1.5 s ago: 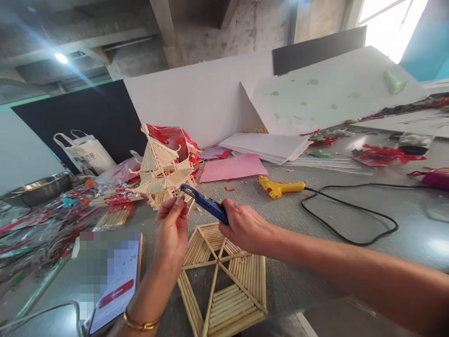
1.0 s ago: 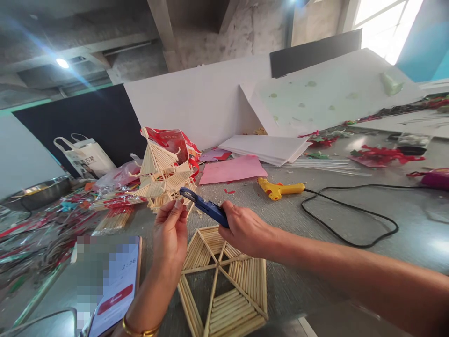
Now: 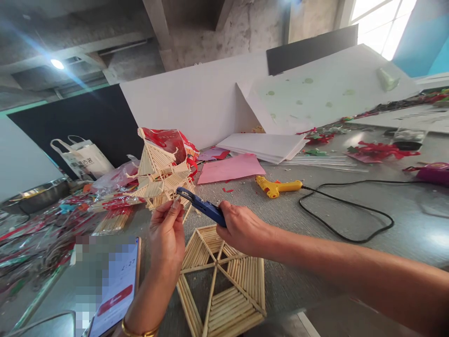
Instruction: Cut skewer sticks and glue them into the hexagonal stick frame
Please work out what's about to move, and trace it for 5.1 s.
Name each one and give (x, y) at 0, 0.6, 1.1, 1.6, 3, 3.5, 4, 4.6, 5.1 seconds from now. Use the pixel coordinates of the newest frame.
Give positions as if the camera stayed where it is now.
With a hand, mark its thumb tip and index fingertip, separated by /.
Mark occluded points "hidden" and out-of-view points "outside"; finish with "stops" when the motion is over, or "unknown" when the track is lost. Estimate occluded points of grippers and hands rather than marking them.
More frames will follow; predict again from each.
yellow hot glue gun: (272, 188) (272, 188) (272, 188) (272, 188) (272, 188) (272, 188) (272, 188) (269, 189) (252, 205)
blue-handled cutters: (203, 206) (201, 200) (217, 191) (220, 192) stops
short skewer piece: (178, 198) (178, 196) (180, 196) (205, 206) hidden hidden hidden (227, 230) (207, 208)
left hand: (180, 203)/(172, 204) (179, 202)/(172, 202) (181, 203)/(179, 201) (207, 213)/(207, 212) (219, 284)/(224, 294) (218, 283)/(223, 295) (220, 284)/(224, 295) (228, 232)/(227, 237) (210, 214)/(208, 211)
right hand: (221, 224)/(222, 219) (215, 215)/(220, 218) (219, 203)/(228, 193) (206, 207)/(211, 212) (267, 179)/(272, 180) unknown

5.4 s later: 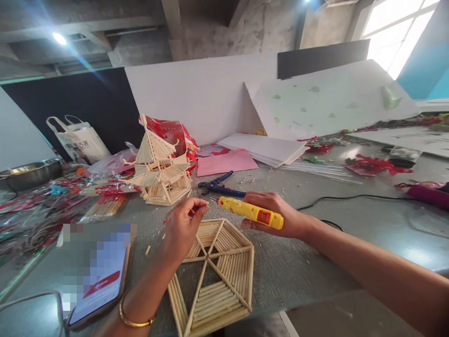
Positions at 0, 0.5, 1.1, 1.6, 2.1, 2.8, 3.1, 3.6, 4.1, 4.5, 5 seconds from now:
yellow hot glue gun: (250, 213) (248, 216) (248, 217) (247, 217) (244, 231) (242, 231) (242, 231) (244, 210) (256, 184) (256, 225) (251, 195)
short skewer piece: (208, 202) (208, 204) (207, 204) (202, 198) (198, 200) (198, 199) (198, 200) (200, 203) (215, 232) (199, 197) (214, 259)
left hand: (207, 207)/(206, 206) (207, 206)/(205, 206) (207, 206)/(205, 206) (205, 202)/(201, 201) (198, 198)/(196, 200) (199, 198)/(199, 201) (200, 199)/(199, 202) (201, 203)/(200, 205) (216, 234)/(213, 239) (197, 197)/(198, 197) (214, 266)/(210, 271)
right hand: (242, 225)/(248, 218) (242, 229)/(246, 221) (241, 230)/(250, 224) (242, 224)/(248, 219) (244, 224)/(245, 225) (244, 224)/(246, 227) (244, 224)/(246, 227) (246, 208)/(251, 207) (250, 191)/(262, 190) (253, 217)/(251, 217) (246, 201)/(256, 198)

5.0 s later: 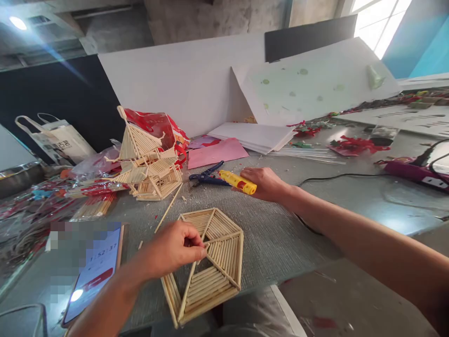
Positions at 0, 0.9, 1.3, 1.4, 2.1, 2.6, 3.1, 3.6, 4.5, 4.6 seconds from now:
left hand: (205, 252)/(201, 257) (198, 262)/(202, 271) (198, 260)/(201, 272) (199, 260)/(202, 271) (199, 259)/(202, 270) (199, 259)/(200, 270) (199, 259)/(200, 272) (199, 260)/(200, 272) (198, 260)/(200, 274) (199, 257)/(200, 269)
right hand: (235, 189)/(245, 185) (232, 195)/(243, 190) (232, 197)/(243, 192) (232, 198)/(243, 192) (233, 197)/(243, 191) (235, 196)/(244, 190) (234, 196)/(245, 190) (235, 196)/(245, 190) (236, 192)/(246, 187) (236, 189)/(246, 184)

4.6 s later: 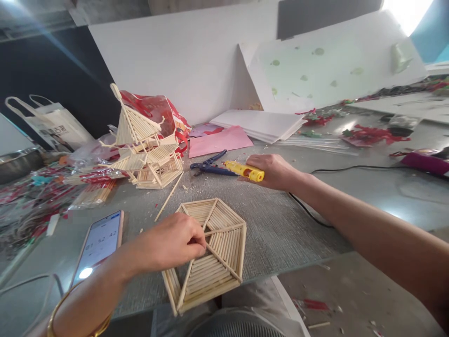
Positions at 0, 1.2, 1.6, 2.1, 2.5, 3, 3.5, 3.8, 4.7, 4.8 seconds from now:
yellow hot glue gun: (245, 170) (256, 165) (256, 164) (256, 165) (257, 161) (254, 166) (251, 172) (253, 176) stops
long skewer stick: (169, 197) (169, 197) (169, 197) (169, 197) (169, 197) (171, 196) (184, 186) (207, 189) (215, 230) (215, 233)
left hand: (200, 248)/(201, 260) (200, 257)/(203, 263) (199, 256)/(203, 263) (201, 244)/(203, 251) (174, 184)/(173, 187) (166, 201)/(166, 205) (180, 192)/(180, 197) (196, 206)/(196, 204) (186, 188)/(188, 192) (190, 192)/(192, 196)
right hand: (240, 179)/(250, 174) (250, 172)/(263, 169) (250, 172)/(263, 169) (250, 171)/(263, 169) (254, 167)/(264, 165) (258, 173)/(259, 170) (258, 180)/(258, 175) (264, 172)/(255, 164) (240, 213)/(240, 216) (242, 217)/(242, 219)

